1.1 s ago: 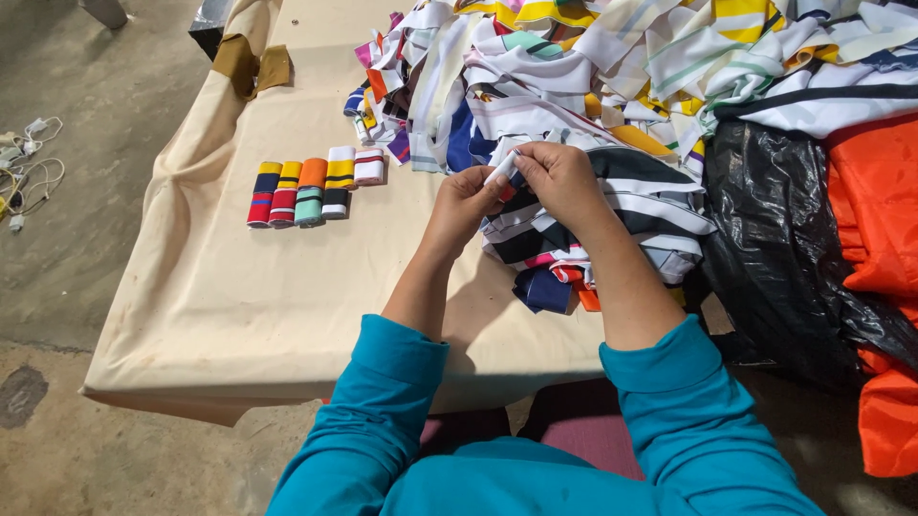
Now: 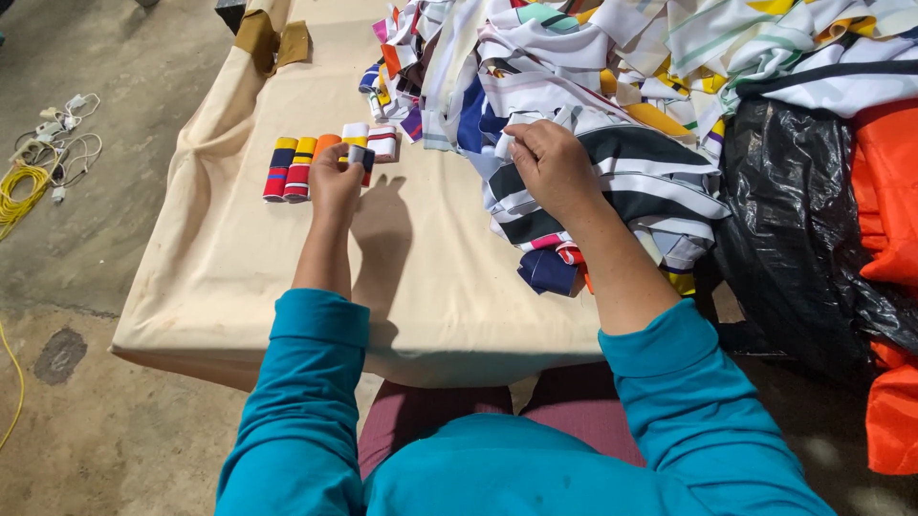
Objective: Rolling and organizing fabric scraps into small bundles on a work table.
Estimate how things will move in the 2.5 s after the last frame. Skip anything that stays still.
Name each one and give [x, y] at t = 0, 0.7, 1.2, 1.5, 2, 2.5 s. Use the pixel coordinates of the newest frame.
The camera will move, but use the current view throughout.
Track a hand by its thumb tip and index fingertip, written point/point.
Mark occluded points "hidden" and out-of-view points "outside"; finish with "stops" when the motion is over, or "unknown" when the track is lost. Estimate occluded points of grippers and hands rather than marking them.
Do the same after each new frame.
rolled white, dark and red fabric bundle: [364, 165] [381, 167] [382, 167] [383, 174] stops
left hand: [358, 172]/[344, 146] [368, 170]/[348, 149] [373, 174]/[362, 152] [372, 166]/[361, 153] [367, 172]/[356, 154] [328, 156]/[332, 130]

